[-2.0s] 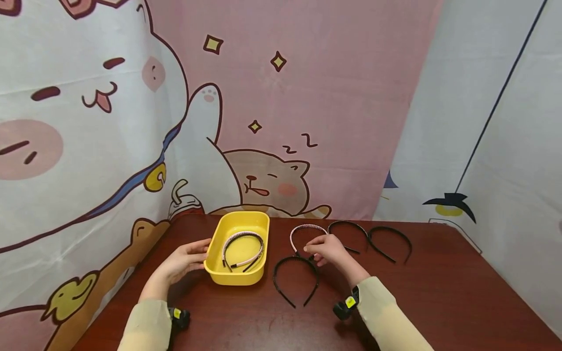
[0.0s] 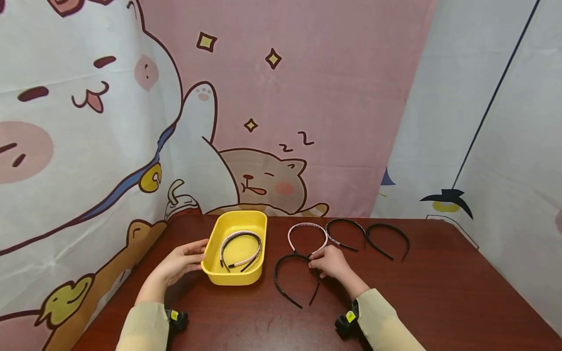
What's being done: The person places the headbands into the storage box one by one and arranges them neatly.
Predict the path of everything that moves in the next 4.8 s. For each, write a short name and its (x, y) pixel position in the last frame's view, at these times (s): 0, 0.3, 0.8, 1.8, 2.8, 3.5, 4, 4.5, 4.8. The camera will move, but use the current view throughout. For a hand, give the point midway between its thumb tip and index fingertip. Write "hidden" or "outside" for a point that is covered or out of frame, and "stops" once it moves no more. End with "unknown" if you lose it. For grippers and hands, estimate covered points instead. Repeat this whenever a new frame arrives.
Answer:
black toothed headband: (297, 279) (297, 278) (299, 275) (302, 265) (293, 248) (284, 239) (270, 233) (261, 230) (255, 228)
right hand: (315, 264) (316, 262) (318, 259) (322, 251) (314, 233) (306, 224) (292, 220) (282, 216) (276, 213)

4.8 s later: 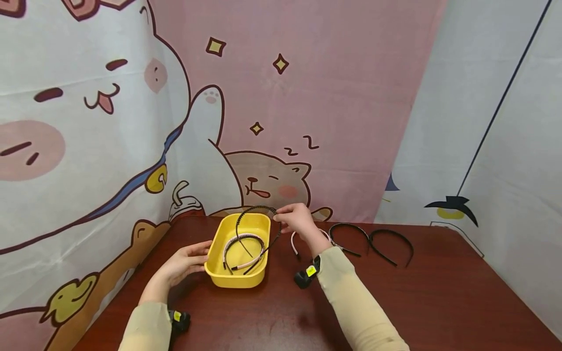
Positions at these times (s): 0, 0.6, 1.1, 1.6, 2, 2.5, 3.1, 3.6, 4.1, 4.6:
black toothed headband: (259, 230) (248, 230) (244, 232) (242, 234) (242, 237) (240, 240) (243, 245) stops
right hand: (280, 216) (270, 217) (265, 220) (263, 223) (263, 227) (261, 228) (262, 229) (263, 229) (257, 236) (250, 249)

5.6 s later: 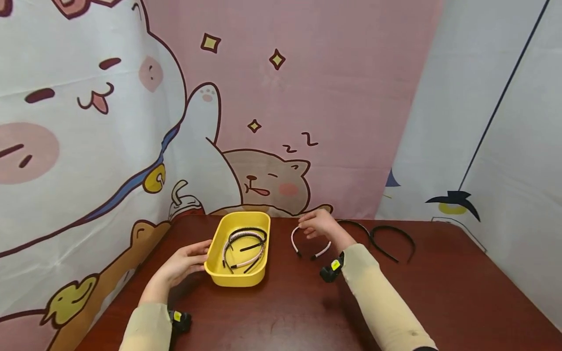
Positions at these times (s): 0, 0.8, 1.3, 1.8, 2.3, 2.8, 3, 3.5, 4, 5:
right hand: (305, 225) (363, 218) (393, 217) (412, 221) (420, 225) (417, 227) (417, 230) (414, 234) stops

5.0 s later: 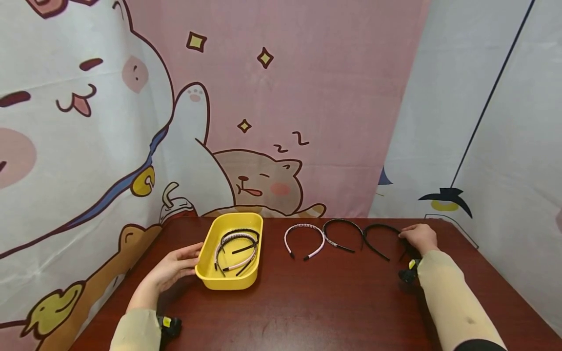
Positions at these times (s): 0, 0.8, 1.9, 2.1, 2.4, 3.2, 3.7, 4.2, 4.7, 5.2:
black headband: (385, 241) (385, 240) (383, 242) (383, 242) (383, 243) (381, 246) (380, 241) (376, 235) (370, 235) (360, 235)
right hand: (409, 235) (412, 235) (409, 237) (408, 237) (407, 237) (405, 239) (404, 232) (400, 228) (394, 228) (385, 228)

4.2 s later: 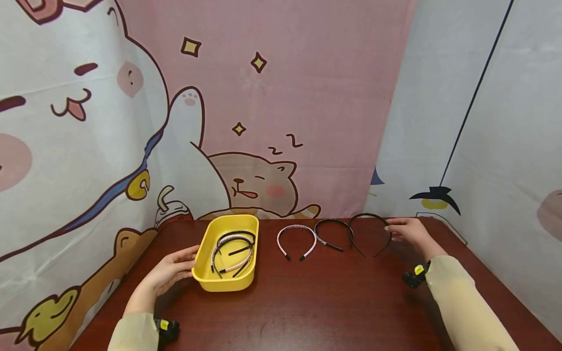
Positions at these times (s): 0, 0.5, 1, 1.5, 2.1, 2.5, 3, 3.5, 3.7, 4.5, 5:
black headband: (370, 234) (363, 234) (354, 234) (346, 235) (335, 236) (330, 237) (318, 239) (311, 240) (306, 239) (293, 240) (281, 237)
right hand: (393, 226) (386, 226) (378, 227) (371, 227) (360, 227) (353, 228) (342, 229) (335, 229) (330, 230) (315, 228) (303, 225)

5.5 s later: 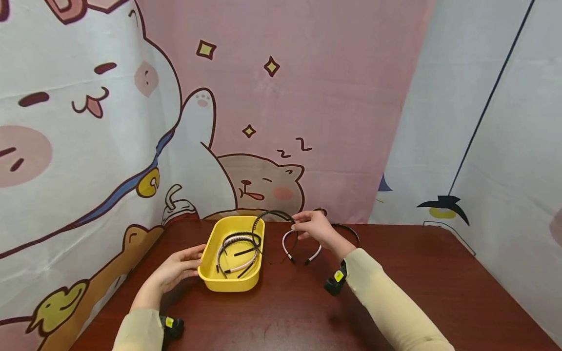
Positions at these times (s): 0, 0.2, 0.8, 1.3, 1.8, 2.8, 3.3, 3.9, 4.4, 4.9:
black headband: (275, 234) (270, 234) (254, 230) (241, 231) (238, 233) (237, 243) (237, 250) stops
right hand: (298, 223) (294, 223) (278, 219) (266, 221) (262, 224) (259, 234) (259, 234) (261, 232) (269, 220) (296, 205)

